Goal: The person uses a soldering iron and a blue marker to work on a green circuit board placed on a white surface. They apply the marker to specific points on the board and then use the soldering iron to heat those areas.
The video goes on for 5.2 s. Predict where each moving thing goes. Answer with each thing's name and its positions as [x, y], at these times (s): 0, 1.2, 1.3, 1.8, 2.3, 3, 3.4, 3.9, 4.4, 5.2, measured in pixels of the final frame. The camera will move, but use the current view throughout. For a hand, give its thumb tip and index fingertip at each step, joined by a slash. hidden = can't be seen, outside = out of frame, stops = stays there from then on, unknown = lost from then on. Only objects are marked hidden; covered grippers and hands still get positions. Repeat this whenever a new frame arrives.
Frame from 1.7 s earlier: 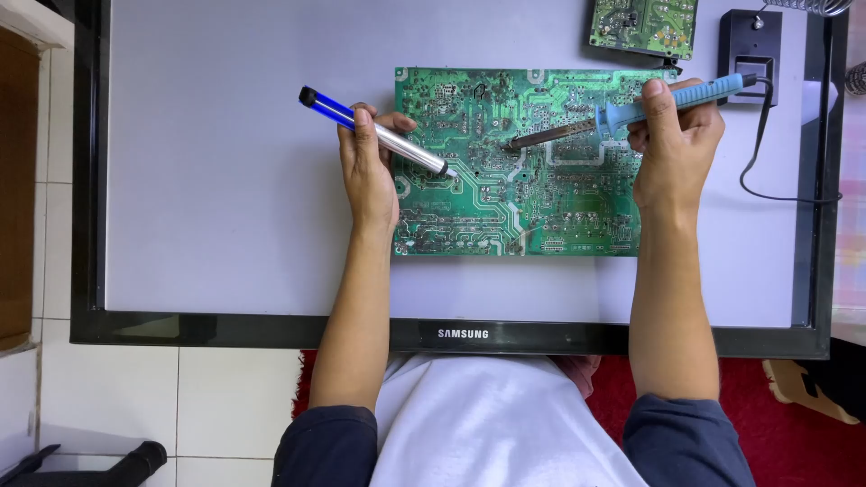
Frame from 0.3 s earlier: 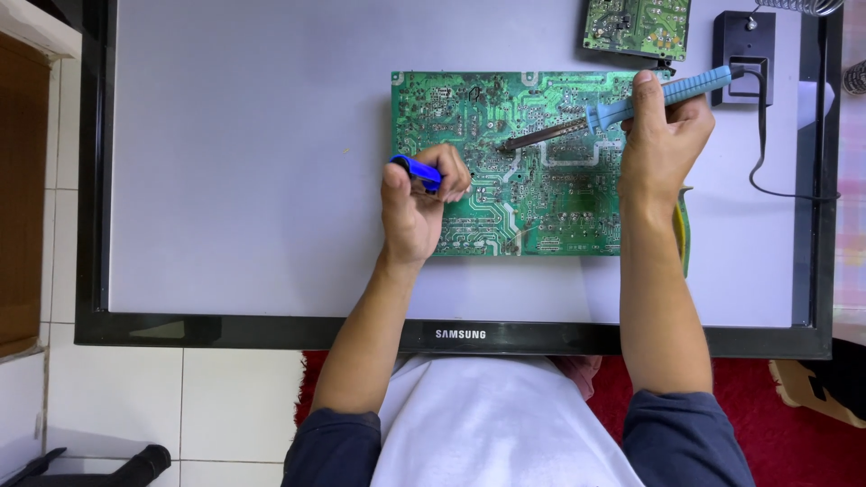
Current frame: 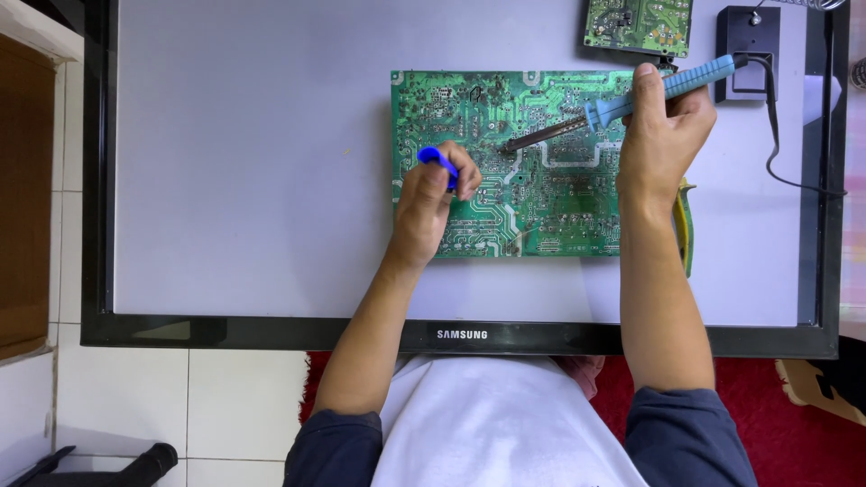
light blue soldering iron: [616, 108] [635, 133] [639, 136] [643, 143] [621, 139] [618, 152] [616, 156] [617, 155] [618, 155] [629, 162]
blue and silver desoldering pump: [444, 172] [477, 107] [479, 107] [509, 114] [443, 141] [446, 150] [453, 145] [436, 122] [485, 110] [497, 112]
left hand: [443, 168]/[463, 194] [479, 95]/[500, 111] [482, 95]/[499, 111] [547, 142]/[530, 115] [466, 155]/[469, 150] [443, 141]/[467, 169] [458, 147]/[476, 160] [445, 117]/[462, 129] [494, 102]/[511, 117] [520, 118]/[525, 116]
right hand: [650, 65]/[653, 105] [682, 104]/[665, 129] [686, 107]/[672, 132] [691, 116]/[674, 143] [666, 115]/[648, 126] [647, 145]/[641, 144] [652, 157]/[645, 151] [654, 154]/[643, 149] [653, 143]/[649, 152] [675, 131]/[663, 150]

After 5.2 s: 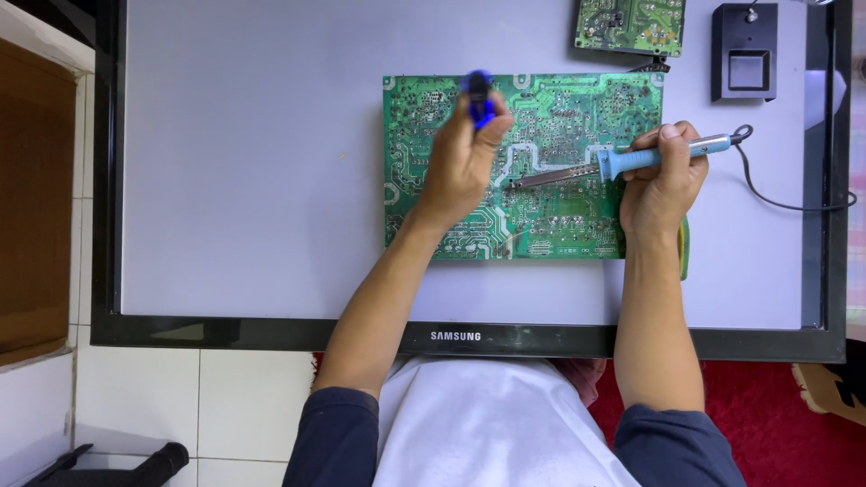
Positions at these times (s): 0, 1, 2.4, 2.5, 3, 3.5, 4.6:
light blue soldering iron: [622, 162] [616, 150] [606, 151] [606, 151] [609, 152] [603, 152] [600, 172]
blue and silver desoldering pump: [482, 114] [418, 143] [396, 140] [396, 140] [401, 137] [346, 131] [349, 129]
left hand: [504, 120]/[510, 117] [426, 146]/[446, 150] [382, 131]/[417, 139] [382, 132]/[417, 140] [387, 128]/[422, 135] [299, 122]/[339, 113] [295, 117]/[332, 117]
right hand: [667, 130]/[656, 150] [668, 128]/[646, 143] [640, 139]/[630, 143] [636, 143]/[630, 143] [644, 142]/[636, 143] [636, 139]/[627, 142] [624, 160]/[628, 163]

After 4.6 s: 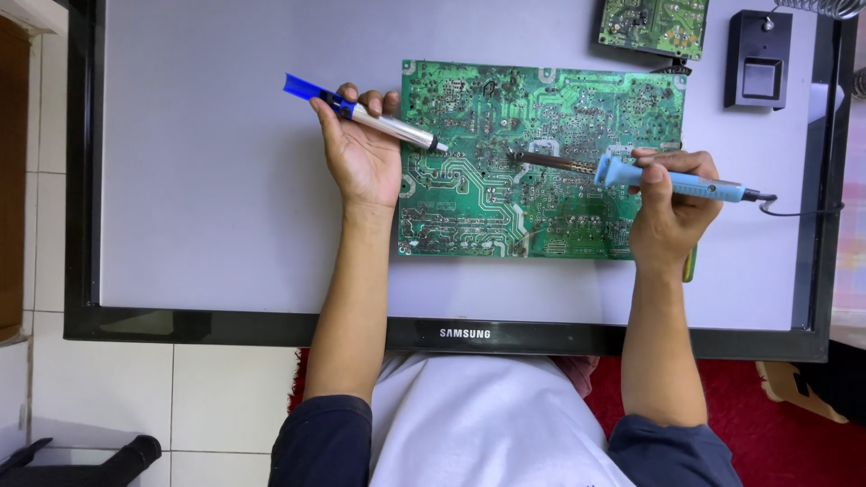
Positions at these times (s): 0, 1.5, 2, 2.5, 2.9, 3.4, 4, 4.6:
light blue soldering iron: [628, 174] [636, 163] [633, 165] [623, 151] [582, 125] [588, 95] [635, 144] [621, 160]
left hand: [311, 100]/[351, 103] [314, 97]/[352, 102] [315, 96]/[354, 101] [318, 85]/[359, 100] stops
right hand: [656, 163]/[656, 166] [678, 142]/[667, 167] [669, 144]/[664, 170] [648, 122]/[649, 157] [578, 93]/[579, 124] [589, 54]/[601, 101] [674, 118]/[665, 142] [653, 129]/[648, 159]

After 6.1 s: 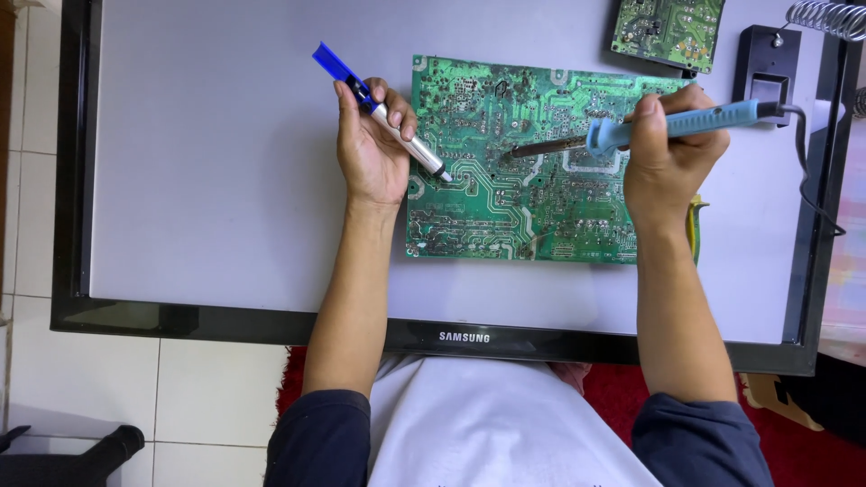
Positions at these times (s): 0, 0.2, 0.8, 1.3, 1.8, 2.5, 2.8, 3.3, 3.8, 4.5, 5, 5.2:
light blue soldering iron: [625, 133] [612, 131] [631, 123] [634, 128] [619, 159] [635, 185] [633, 187] [636, 187] [634, 174] [629, 181] [632, 178] [633, 168]
blue and silver desoldering pump: [384, 115] [384, 115] [387, 119] [385, 116] [388, 115] [499, 100] [512, 106] [483, 80] [466, 148] [452, 147] [417, 149] [423, 150]
left hand: [339, 85]/[376, 100] [339, 84]/[375, 100] [341, 84]/[380, 101] [340, 84]/[378, 101] [341, 82]/[378, 97] [499, 98]/[523, 108] [517, 103]/[534, 114] [497, 68]/[509, 66] [428, 126]/[474, 165] [441, 136]/[463, 153] [393, 134]/[420, 148] [404, 135]/[430, 152]
right hand: [647, 95]/[649, 132] [619, 98]/[630, 129] [660, 79]/[659, 115] [668, 89]/[657, 120] [629, 136]/[645, 164] [673, 162]/[667, 184] [671, 163]/[666, 185] [674, 163]/[667, 184] [671, 157]/[657, 174] [666, 162]/[650, 179] [668, 161]/[656, 173] [652, 161]/[653, 162]

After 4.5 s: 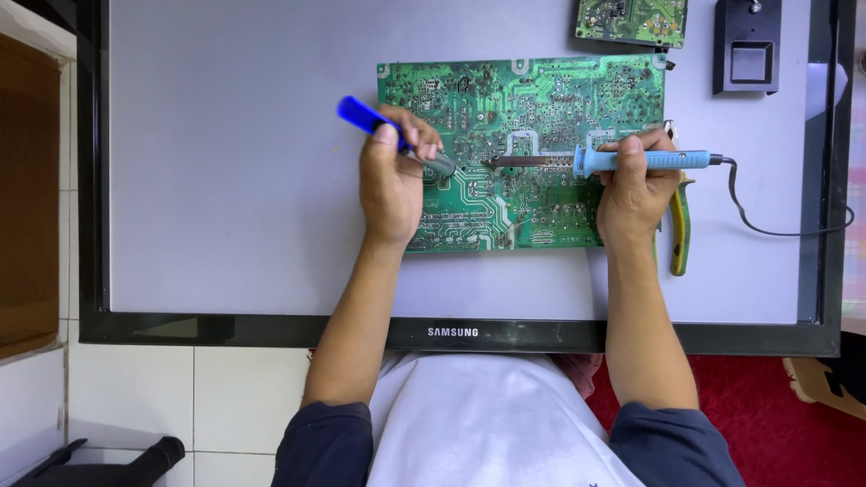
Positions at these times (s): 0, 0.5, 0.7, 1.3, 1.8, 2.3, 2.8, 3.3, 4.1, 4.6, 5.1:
blue and silver desoldering pump: [399, 138] [371, 143] [375, 144] [385, 150] [386, 149] [383, 147] [383, 148] [382, 147] [406, 142] [424, 140] [432, 139]
left hand: [385, 128]/[412, 143] [345, 131]/[374, 143] [354, 131]/[383, 146] [371, 142]/[399, 154] [374, 143]/[402, 154] [369, 139]/[400, 150] [367, 140]/[397, 150] [366, 139]/[396, 148] [391, 136]/[422, 148] [414, 134]/[443, 146] [422, 133]/[451, 146]
right hand: [632, 137]/[621, 156] [636, 135]/[628, 149] [617, 137]/[622, 138] [603, 150]/[608, 146] [626, 144]/[633, 140] [629, 141]/[636, 139] [629, 139]/[634, 138] [628, 144]/[636, 142] [625, 158]/[639, 151] [623, 150]/[636, 146] [619, 152]/[636, 147]

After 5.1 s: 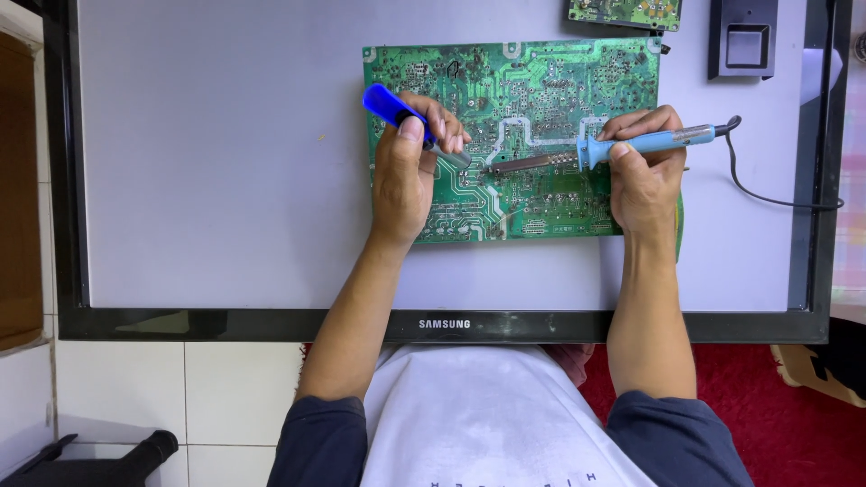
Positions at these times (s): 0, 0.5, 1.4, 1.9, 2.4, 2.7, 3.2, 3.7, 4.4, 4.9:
light blue soldering iron: [604, 150] [603, 151] [614, 151] [619, 148] [602, 149] [653, 137] [652, 125] [670, 125] [669, 123] [652, 119]
blue and silver desoldering pump: [421, 129] [427, 131] [455, 138] [469, 132] [437, 154] [467, 150] [448, 135] [409, 111] [405, 111] [331, 111]
left hand: [410, 122]/[440, 135] [418, 124]/[447, 137] [449, 134]/[475, 145] [499, 143]/[499, 140] [391, 140]/[450, 176] [475, 153]/[483, 173] [449, 139]/[471, 159] [385, 97]/[415, 113] [376, 99]/[411, 113] [275, 87]/[309, 87]
right hand: [614, 141]/[631, 136] [613, 146]/[631, 139] [631, 138]/[643, 137] [640, 129]/[652, 129] [618, 131]/[632, 129] [689, 115]/[695, 117] [687, 118]/[694, 110] [709, 114]/[711, 111] [709, 113]/[713, 112] [692, 112]/[697, 106]

